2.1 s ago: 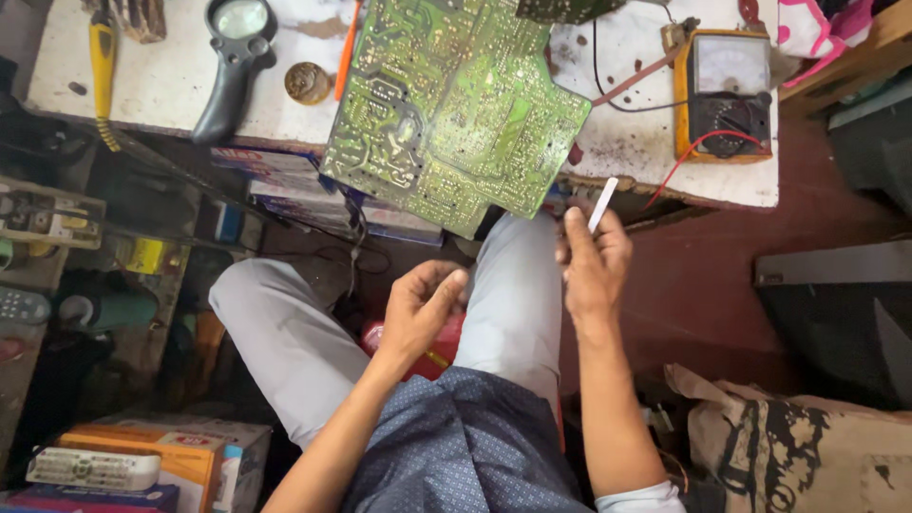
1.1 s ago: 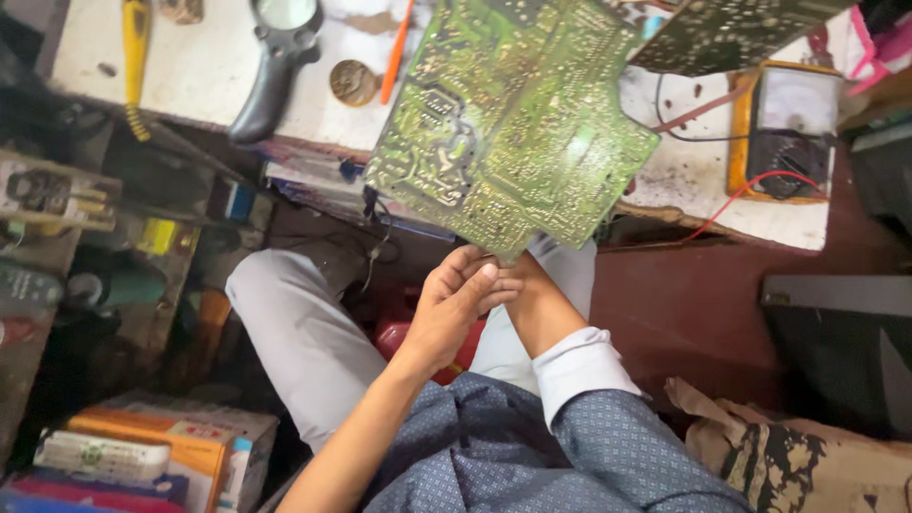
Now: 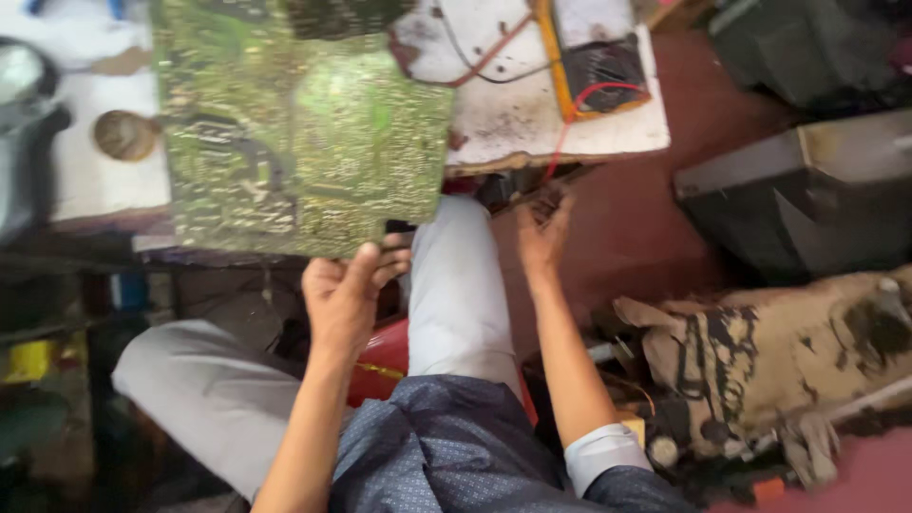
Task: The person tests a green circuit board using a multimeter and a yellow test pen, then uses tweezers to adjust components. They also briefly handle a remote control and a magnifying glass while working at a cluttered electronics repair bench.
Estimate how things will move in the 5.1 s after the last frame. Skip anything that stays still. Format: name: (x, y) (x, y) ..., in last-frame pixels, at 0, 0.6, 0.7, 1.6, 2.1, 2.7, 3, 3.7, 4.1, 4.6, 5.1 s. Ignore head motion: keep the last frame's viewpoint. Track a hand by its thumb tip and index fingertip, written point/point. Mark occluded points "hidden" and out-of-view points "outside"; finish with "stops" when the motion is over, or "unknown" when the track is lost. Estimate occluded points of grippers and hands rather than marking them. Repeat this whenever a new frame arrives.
red multimeter test probe: hidden (548, 297) (595, 282) (351, 198) (366, 165) (337, 121) (333, 112) (346, 105) (349, 108) (331, 117) (323, 108)
left hand: (367, 247)/(376, 239) (364, 250)/(378, 247) (359, 253)/(370, 250) (361, 252)/(368, 246) (361, 250)/(370, 249) (361, 250)/(370, 253) (360, 248)/(370, 255) (368, 244)/(383, 251) (369, 245)/(380, 248) (362, 247)/(368, 266) (360, 249)/(373, 257)
right hand: (519, 198)/(537, 188) (528, 292)/(532, 291) (575, 279)/(576, 283) (331, 184)/(336, 179) (344, 150)/(351, 146) (318, 105)/(317, 96) (314, 93)/(315, 89) (322, 94)/(332, 84) (326, 95)/(333, 82) (315, 106)/(317, 96) (299, 93)/(304, 84)

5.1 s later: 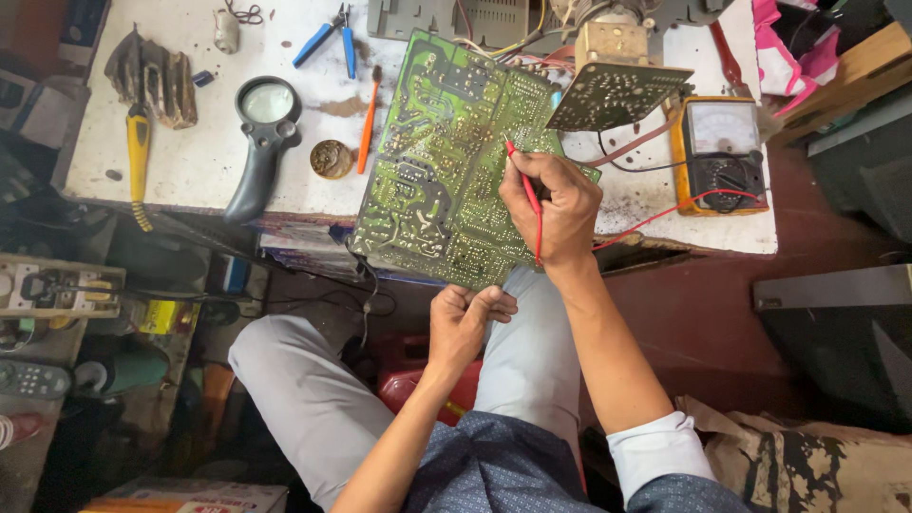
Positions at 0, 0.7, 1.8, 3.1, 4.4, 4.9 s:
red multimeter test probe: (524, 177) (536, 178) (539, 184) (532, 188) (563, 241) (592, 256)
left hand: (495, 287)/(502, 296) (501, 287)/(509, 299) (499, 289)/(504, 301) (495, 290)/(501, 298) (471, 310)/(482, 315) (483, 311)/(496, 319)
right hand: (508, 162)/(520, 158) (520, 173)/(535, 164) (522, 174)/(536, 166) (516, 172)/(528, 167) (549, 240)/(548, 227) (568, 266)/(576, 256)

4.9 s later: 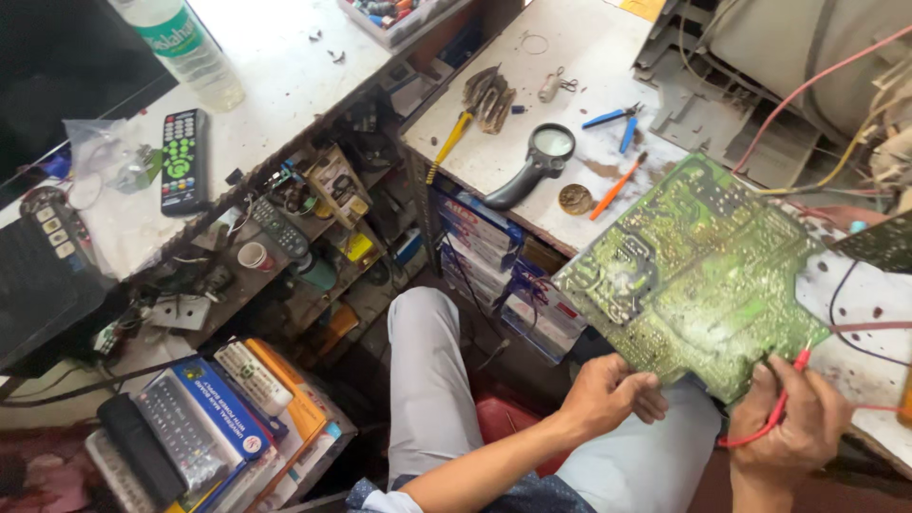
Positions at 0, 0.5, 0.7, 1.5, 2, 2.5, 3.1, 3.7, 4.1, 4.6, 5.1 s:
red multimeter test probe: (788, 385) (767, 390) (783, 394) (801, 412) hidden hidden (829, 474) (839, 499) (834, 510) (811, 493) (843, 496)
left hand: (645, 377)/(650, 391) (659, 369)/(655, 388) (655, 368)/(656, 386) (636, 365)/(638, 378) (479, 315)/(481, 319) (397, 259)/(398, 258) (569, 344)/(569, 333) (568, 292)/(573, 275) (560, 312)/(560, 288) (573, 304)/(564, 302) (585, 322)/(582, 320)
right hand: (757, 381)/(770, 377) (753, 366)/(765, 360) (765, 372)/(782, 368) (778, 391)/(807, 391) unknown

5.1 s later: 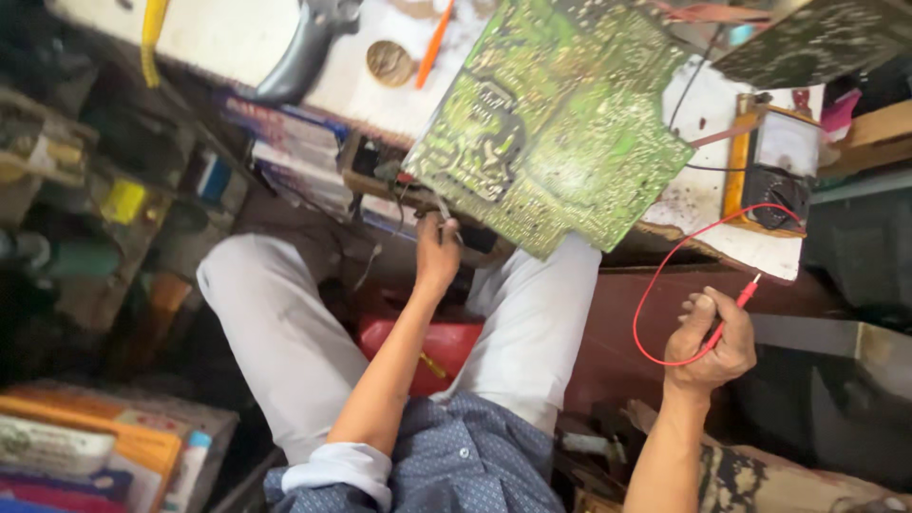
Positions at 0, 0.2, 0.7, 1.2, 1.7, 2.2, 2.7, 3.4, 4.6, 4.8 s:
red multimeter test probe: (731, 313) (760, 306) (792, 288) (728, 225) (727, 219) (717, 207) (714, 203) (680, 120) stops
metal tweezers: (442, 209) (439, 212) (429, 219) (412, 231) (538, 65) (546, 58) stops
left hand: (455, 214)/(452, 212) (460, 190)/(453, 177) (463, 227)/(463, 224) (470, 235)/(472, 222) (560, 89)/(575, 70) (570, 79)/(578, 64) (591, 75)/(583, 63) (590, 75)/(579, 63) (590, 78)/(582, 71) (592, 77)/(582, 72)
right hand: (710, 294)/(710, 290) (736, 287)/(738, 280) (772, 292)/(775, 269) (734, 227)/(736, 214) (728, 222)/(738, 210) (716, 207)/(724, 194) (710, 204)/(720, 190) (661, 121)/(686, 113) (660, 119)/(681, 118) (655, 124)/(680, 110)

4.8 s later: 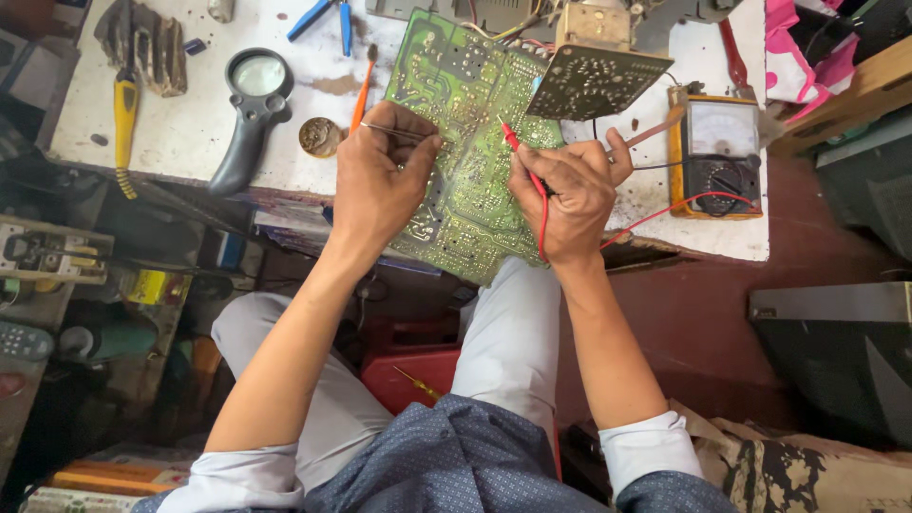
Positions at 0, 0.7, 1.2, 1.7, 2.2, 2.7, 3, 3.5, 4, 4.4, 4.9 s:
red multimeter test probe: (523, 158) (524, 157) (526, 156) (543, 154) (529, 158) (524, 157) (525, 157) (531, 157) (543, 157) (530, 157) (530, 155)
metal tweezers: (396, 131) (397, 133) (400, 130) (414, 128) (404, 129) (399, 132) (400, 132) (405, 133) stops
left hand: (436, 139)/(427, 136) (438, 139)/(427, 136) (440, 138)/(430, 135) (456, 136)/(447, 131) (443, 137)/(434, 135) (438, 138)/(427, 136) (439, 139)/(430, 136) (445, 140)/(436, 135) (458, 138)/(447, 135) (445, 139)/(438, 136) (446, 139)/(442, 135)
right hand: (511, 164)/(519, 151) (511, 162)/(518, 152) (514, 162)/(521, 152) (531, 160)/(541, 154) (519, 158)/(528, 158) (512, 163)/(520, 151) (513, 161)/(521, 152) (518, 161)/(527, 152) (530, 161)/(540, 152) (519, 159)/(528, 151) (519, 162)/(529, 151)

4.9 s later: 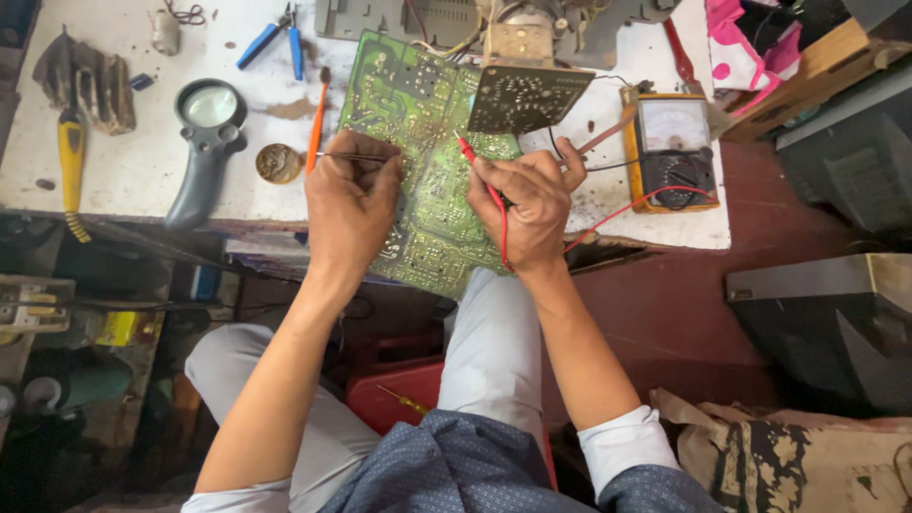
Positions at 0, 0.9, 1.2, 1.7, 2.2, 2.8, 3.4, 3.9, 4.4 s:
red multimeter test probe: (479, 170) (486, 174) (488, 175) (501, 173) (496, 173) (483, 174) (477, 176) (481, 175) (490, 174)
right hand: (470, 177)/(477, 166) (474, 178)/(480, 173) (475, 182)/(480, 171) (488, 176)/(498, 172) (484, 177)/(493, 170) (472, 182)/(480, 176) (466, 181)/(472, 175) (470, 178)/(474, 170) (476, 181)/(484, 173)

